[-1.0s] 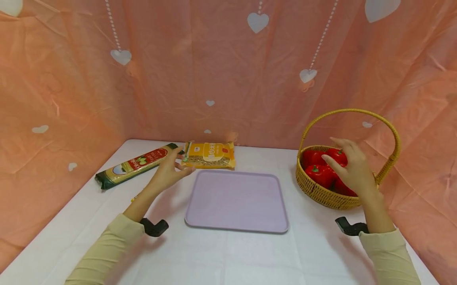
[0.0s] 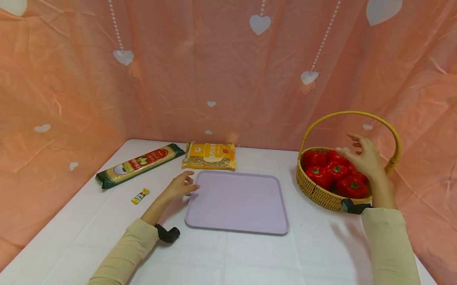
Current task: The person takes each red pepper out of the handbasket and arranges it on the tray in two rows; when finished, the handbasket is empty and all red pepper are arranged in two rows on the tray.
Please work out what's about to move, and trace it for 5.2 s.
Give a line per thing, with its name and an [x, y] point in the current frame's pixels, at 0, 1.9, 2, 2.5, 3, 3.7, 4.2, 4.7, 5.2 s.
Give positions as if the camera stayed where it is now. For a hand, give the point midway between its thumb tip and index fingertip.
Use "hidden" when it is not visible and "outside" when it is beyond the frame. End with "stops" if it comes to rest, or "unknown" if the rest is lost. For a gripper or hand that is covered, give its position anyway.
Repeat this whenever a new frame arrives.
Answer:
red bell pepper: [336, 158] [338, 159] [338, 159] [339, 154] [340, 143] [277, 158] [238, 166] [220, 169] [214, 171]
right hand: [341, 141] [338, 153] [338, 153] [343, 148] [344, 139] [279, 154] [238, 160] [219, 165] [214, 165]

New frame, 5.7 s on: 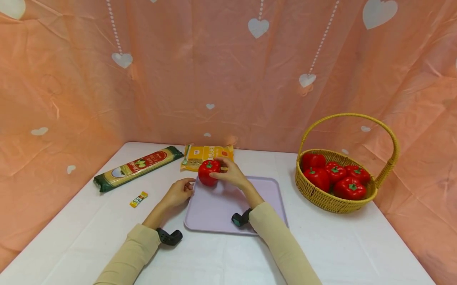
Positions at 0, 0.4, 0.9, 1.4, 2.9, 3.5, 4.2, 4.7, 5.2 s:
right hand: [210, 166] [209, 166] [209, 168] [208, 167] [277, 150] [321, 140] [324, 145] [321, 148] [314, 154]

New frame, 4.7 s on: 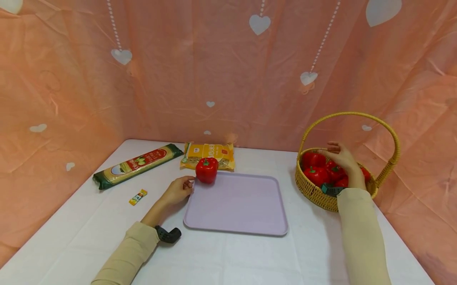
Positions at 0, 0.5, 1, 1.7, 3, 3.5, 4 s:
red bell pepper: [313, 161] [313, 161] [313, 160] [322, 153] [282, 158] [252, 165] [238, 170]
right hand: [322, 147] [315, 153] [312, 153] [324, 146] [284, 155] [252, 163] [238, 167]

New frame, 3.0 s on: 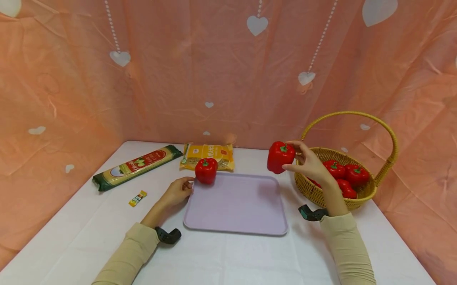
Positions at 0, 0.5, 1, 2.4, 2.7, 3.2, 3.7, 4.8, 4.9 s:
red bell pepper: [281, 158] [251, 165] [237, 171] stops
right hand: [283, 154] [251, 163] [238, 168] [235, 169] [235, 167] [247, 156] [294, 147] [326, 142] [327, 142]

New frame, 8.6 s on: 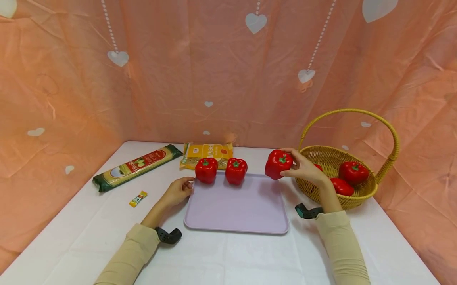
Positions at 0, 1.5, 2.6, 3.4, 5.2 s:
red bell pepper: [279, 164] [265, 173] stops
right hand: [278, 162] [266, 170] [266, 167] [311, 143] [346, 156]

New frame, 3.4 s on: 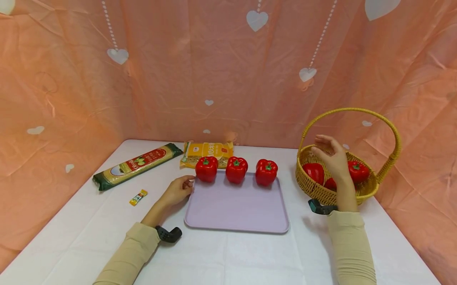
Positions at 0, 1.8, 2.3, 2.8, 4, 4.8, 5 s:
red bell pepper: [358, 171] [358, 171] [348, 170] [348, 166] [277, 171] [225, 182] [219, 184]
right hand: [312, 142] [347, 155] [342, 163] [342, 157] [269, 167] [216, 177] [209, 180]

